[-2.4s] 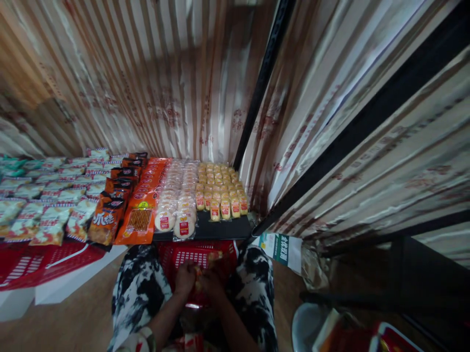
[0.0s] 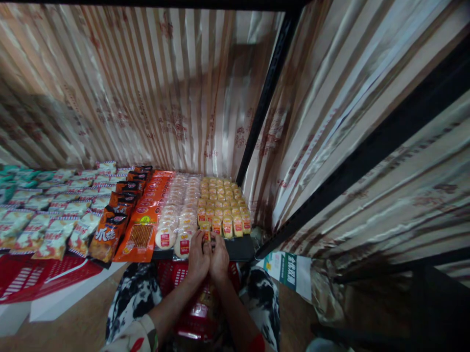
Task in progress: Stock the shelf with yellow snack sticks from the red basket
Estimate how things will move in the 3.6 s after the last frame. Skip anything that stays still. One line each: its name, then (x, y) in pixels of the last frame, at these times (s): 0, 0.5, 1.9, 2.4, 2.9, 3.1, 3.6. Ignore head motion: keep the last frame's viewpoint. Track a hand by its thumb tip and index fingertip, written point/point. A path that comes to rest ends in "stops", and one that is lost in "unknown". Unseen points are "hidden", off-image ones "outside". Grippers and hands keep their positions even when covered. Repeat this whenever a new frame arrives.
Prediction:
yellow snack pack with red label: (206, 234) (207, 231) (207, 227) stops

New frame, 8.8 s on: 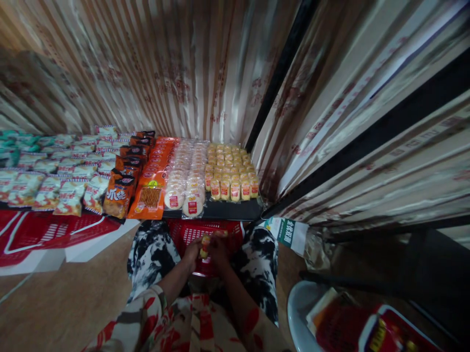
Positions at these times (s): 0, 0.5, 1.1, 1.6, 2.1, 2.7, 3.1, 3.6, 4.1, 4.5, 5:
yellow snack pack with red label: (205, 246) (211, 239) (216, 229) (215, 214) (212, 201) (211, 192) (211, 192) (212, 193) (211, 193) stops
left hand: (205, 247)/(206, 238) (209, 243)/(211, 237) (208, 232)/(213, 232) (209, 223)/(211, 215) (210, 220)/(215, 210) (209, 213)/(214, 201) (210, 214)/(213, 202) (214, 209)/(214, 199) (218, 206)/(214, 194) (214, 204)/(213, 192) (211, 202)/(211, 189)
right hand: (206, 244)/(207, 236) (211, 247)/(210, 238) (219, 238)/(222, 228) (219, 222)/(221, 212) (217, 208)/(218, 200) (216, 202)/(216, 192) (219, 202)/(215, 195) (219, 186)/(216, 177) (218, 185)/(216, 178) stops

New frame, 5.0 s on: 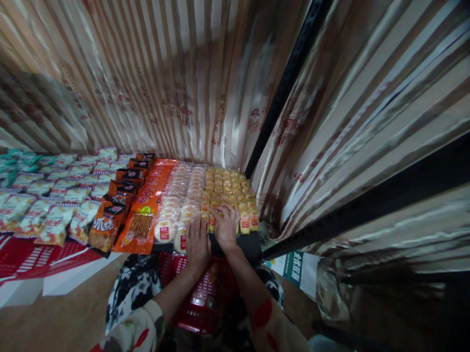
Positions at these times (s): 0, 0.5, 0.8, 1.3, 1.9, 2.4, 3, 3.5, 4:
left hand: (205, 235)/(206, 220) (204, 232)/(205, 217) (204, 229)/(206, 215) (205, 228)/(204, 215) (204, 226)/(205, 216) (205, 227)/(206, 217) (216, 242)/(218, 232) (220, 246)/(222, 236) (216, 247)/(223, 237)
right hand: (216, 217)/(209, 209) (218, 218)/(211, 210) (219, 218)/(212, 210) (219, 219)/(213, 211) (220, 218)/(214, 212) (220, 218)/(215, 211) (229, 238)/(232, 225) (227, 235)/(228, 224) (230, 231)/(227, 230)

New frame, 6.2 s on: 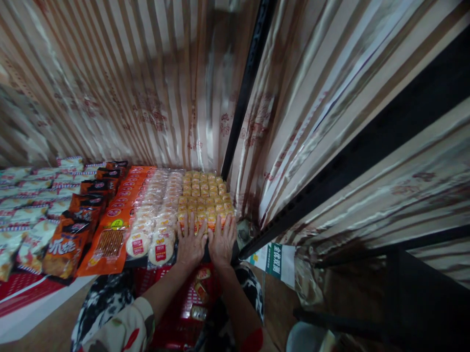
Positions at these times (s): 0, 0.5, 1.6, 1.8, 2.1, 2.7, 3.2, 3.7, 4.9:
left hand: (205, 235)/(206, 220) (205, 235)/(206, 220) (203, 241)/(205, 223) (187, 252)/(185, 234) (143, 257)/(137, 240) (148, 255)/(143, 238) (150, 256)/(146, 238) (152, 257)/(150, 239) (162, 276)/(163, 256)
right hand: (211, 229)/(218, 216) (212, 229)/(218, 216) (212, 229)/(219, 215) (208, 235)/(216, 220) (169, 261)/(164, 245) (161, 254)/(158, 240) (161, 253)/(159, 238) (161, 253)/(159, 238) (167, 279)/(163, 264)

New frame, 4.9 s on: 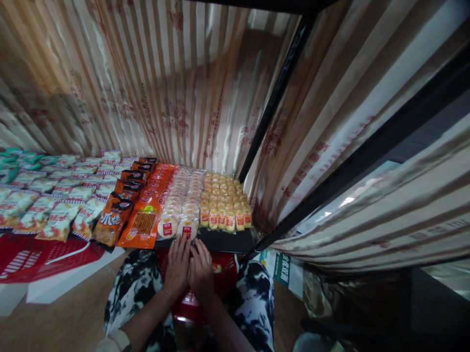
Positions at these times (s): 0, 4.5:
left hand: (187, 256)/(190, 239) (187, 279)/(186, 270)
right hand: (194, 259)/(190, 246) (194, 281)/(192, 281)

